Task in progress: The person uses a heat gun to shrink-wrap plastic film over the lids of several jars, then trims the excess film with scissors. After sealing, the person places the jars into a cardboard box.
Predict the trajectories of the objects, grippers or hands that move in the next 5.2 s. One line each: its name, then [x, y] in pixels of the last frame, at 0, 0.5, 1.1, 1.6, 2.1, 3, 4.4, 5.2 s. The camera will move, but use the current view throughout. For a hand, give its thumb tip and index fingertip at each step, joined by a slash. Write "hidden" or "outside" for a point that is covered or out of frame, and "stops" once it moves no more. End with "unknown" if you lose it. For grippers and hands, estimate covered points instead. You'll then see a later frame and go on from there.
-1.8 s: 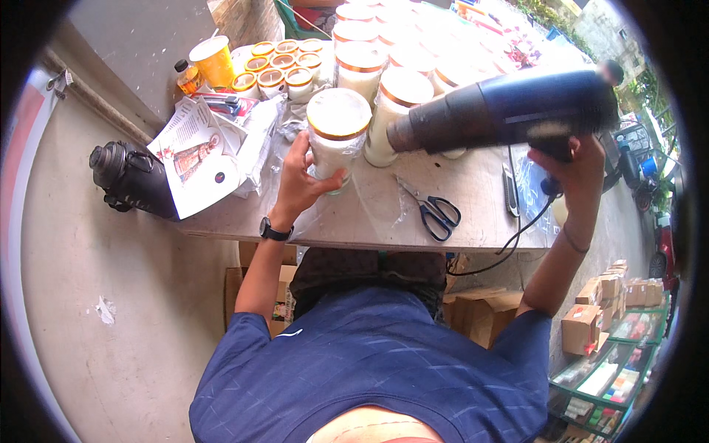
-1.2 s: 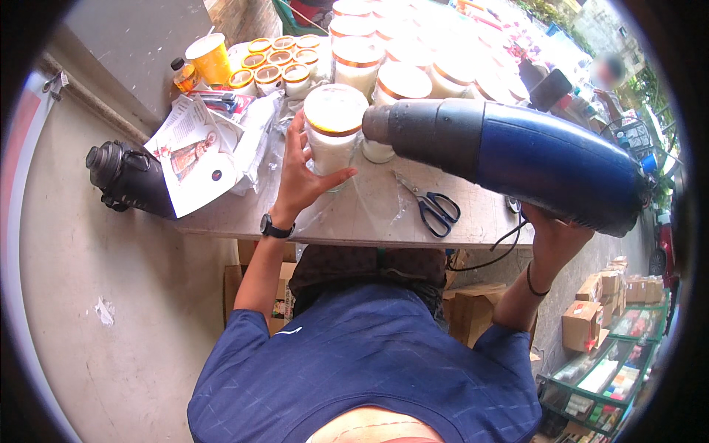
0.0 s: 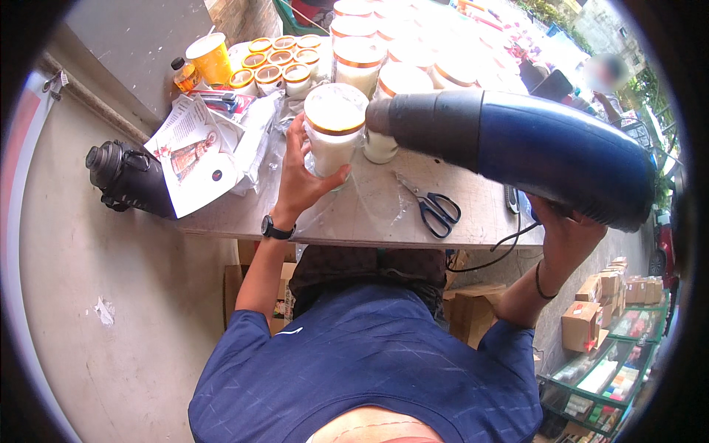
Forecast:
blue and black heat gun: [526, 144] [516, 185] [488, 190] [485, 179] [482, 174] [473, 177] [470, 165] [470, 165]
blue-handled scissors: [430, 205] [430, 205] [430, 205] [430, 205] [430, 205] [430, 205] [425, 200] [375, 202]
left hand: [351, 171]/[306, 113] [354, 169]/[301, 110] [357, 171]/[299, 110] [351, 171]/[305, 114] [359, 170]/[304, 97] [345, 145]/[325, 88] [347, 156]/[307, 99] [360, 161]/[316, 113]
right hand: [529, 192]/[578, 161] [512, 228]/[572, 202] [483, 226]/[521, 203] [479, 204]/[497, 193] [488, 200]/[491, 202] [485, 197]/[493, 212] [434, 233]/[443, 196] [354, 217]/[356, 192]

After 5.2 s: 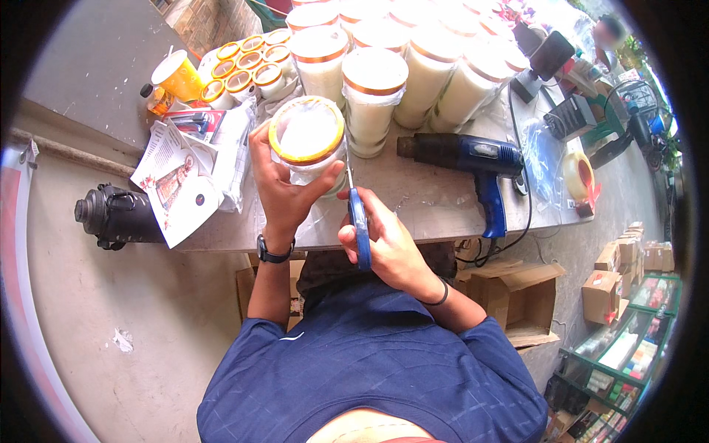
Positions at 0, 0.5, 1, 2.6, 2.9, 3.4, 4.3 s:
blue-handled scissors: [357, 213] [355, 222] [366, 217] [347, 180] [347, 186] [372, 196] hidden
tall white jar with gold-rimmed lid: [311, 147] [313, 143] [312, 139] [310, 139] [312, 140] [309, 134] [320, 111]
left hand: [339, 166]/[285, 120] [347, 167]/[280, 111] [332, 157]/[280, 107] [329, 156]/[300, 116] [330, 158]/[298, 115] [354, 138]/[276, 96] [334, 164]/[287, 117]
right hand: [337, 230]/[342, 197] [332, 236]/[336, 215] [352, 218]/[337, 220] [324, 191]/[352, 158] [320, 193]/[347, 162] [380, 211]/[383, 181] [335, 152]/[357, 137]

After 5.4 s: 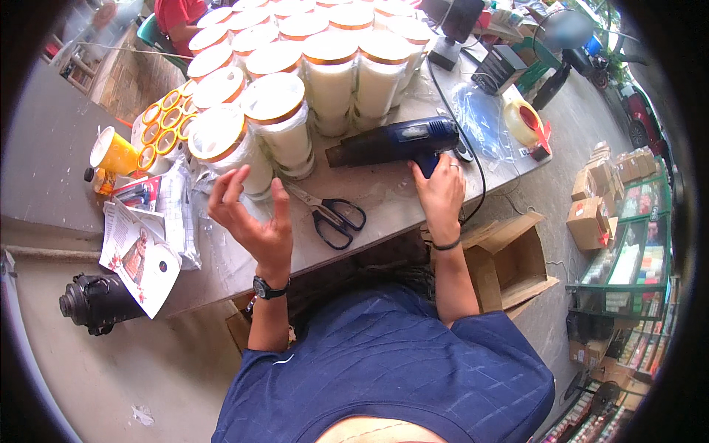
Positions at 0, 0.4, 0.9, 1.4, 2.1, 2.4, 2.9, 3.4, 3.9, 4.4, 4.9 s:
left hand: [275, 183]/[245, 169] [324, 177]/[310, 161] [339, 179]/[330, 163] [376, 179]/[374, 160] [431, 192]/[434, 171] [478, 211]/[488, 191] [534, 260]/[544, 248] [470, 246]/[477, 245] [474, 251]/[478, 251] [477, 255]/[478, 258] [473, 260]/[478, 263]
right hand: [414, 166]/[441, 159] [412, 169]/[438, 161] [411, 168]/[435, 164] [410, 169]/[434, 164] [450, 173]/[469, 178] [496, 190]/[499, 199] [489, 238]/[496, 242] [470, 288]/[475, 277] [497, 307]/[496, 299] [495, 313]/[495, 306] [522, 258]/[541, 255]

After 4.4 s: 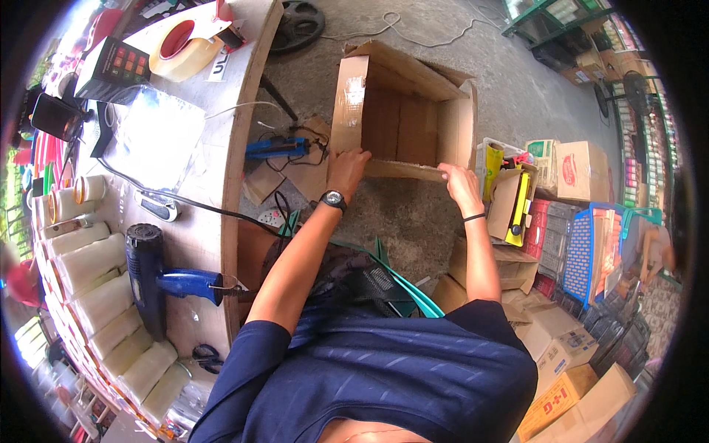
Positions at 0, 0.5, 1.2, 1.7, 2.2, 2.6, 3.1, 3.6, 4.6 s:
open cardboard box: [403, 116] [406, 121] [405, 127] [419, 136] stops
flat cardboard sheet: [415, 73] [423, 73] [420, 79] [281, 67] [150, 417] [166, 326] [129, 322] [106, 282] [143, 234]
left hand: [359, 162]/[366, 158] [361, 170]/[370, 164] [363, 174]/[372, 165] [366, 131]/[369, 128] [222, 204]/[235, 177] [239, 285]/[236, 253] [186, 321]/[170, 286] [154, 309]/[147, 286] [158, 307]/[155, 291]
right hand: [450, 175]/[443, 168] [414, 94]/[429, 68] [400, 74]/[400, 63] [446, 90]/[437, 75] [365, 299]/[349, 259] [375, 161]/[369, 104] [206, 169]/[184, 113] [166, 187]/[160, 130] [159, 203]/[145, 138]

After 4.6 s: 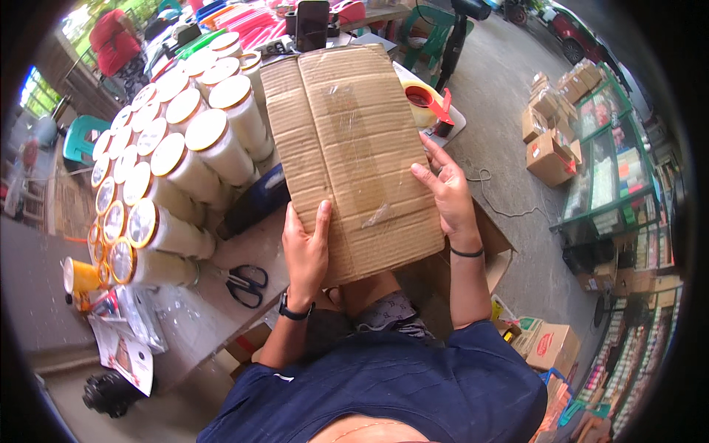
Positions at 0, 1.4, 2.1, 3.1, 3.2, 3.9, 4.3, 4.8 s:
tall white jar with gold-rimmed lid: [152, 267] [152, 267] [146, 269] [491, 234] [489, 235] [469, 262] [455, 280] [452, 283]
tall white jar with gold-rimmed lid: [170, 231] [170, 231] [167, 236] [510, 257] [506, 258] [465, 278] [462, 289] [460, 295]
flat cardboard sheet: [354, 162] [358, 134] stops
left hand: [327, 202]/[318, 194] [176, 225]/[124, 251] [164, 262]/[138, 258] [495, 249]/[494, 206] [493, 250]/[495, 208] [465, 272]/[472, 251] [442, 285]/[463, 274] [438, 287]/[460, 279]
right hand: [414, 166]/[418, 134] [285, 210]/[286, 204] [162, 259]/[160, 200] [499, 260]/[525, 244] [496, 262]/[521, 247] [464, 287]/[473, 270] [454, 298]/[468, 279] [458, 306]/[468, 288]

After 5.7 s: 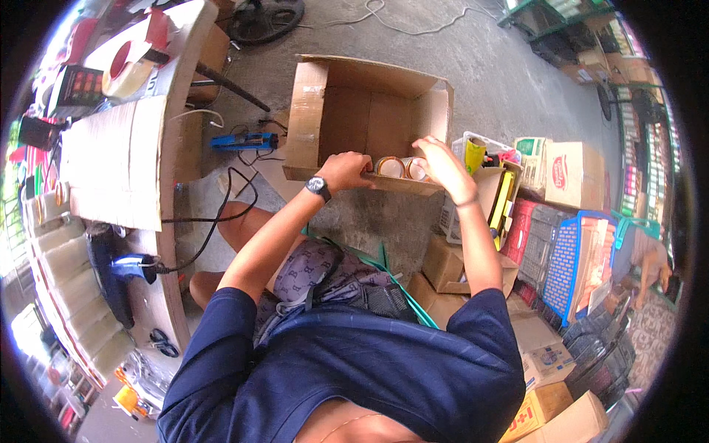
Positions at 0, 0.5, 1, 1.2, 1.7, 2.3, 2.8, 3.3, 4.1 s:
tall white jar with gold-rimmed lid: [107, 353] [107, 353] [107, 353] [107, 353] [109, 354] [121, 427] [125, 381] [242, 210] [345, 126]
tall white jar with gold-rimmed lid: [102, 330] [102, 330] [102, 330] [102, 330] [96, 327] [94, 376] [211, 312] [385, 166] [376, 128]
left hand: [372, 185]/[364, 170] [280, 193]/[268, 177] [103, 359]/[110, 391] [106, 353]/[109, 378] [100, 356]/[102, 368] [113, 425]/[117, 442] [153, 422]/[91, 380] [272, 253]/[194, 188] [351, 140]/[341, 109]
right hand: [417, 158]/[416, 151] outside outside outside [97, 351]/[70, 332] [105, 401]/[70, 385] [201, 380]/[125, 359] [361, 201]/[391, 126] [368, 134]/[386, 107]

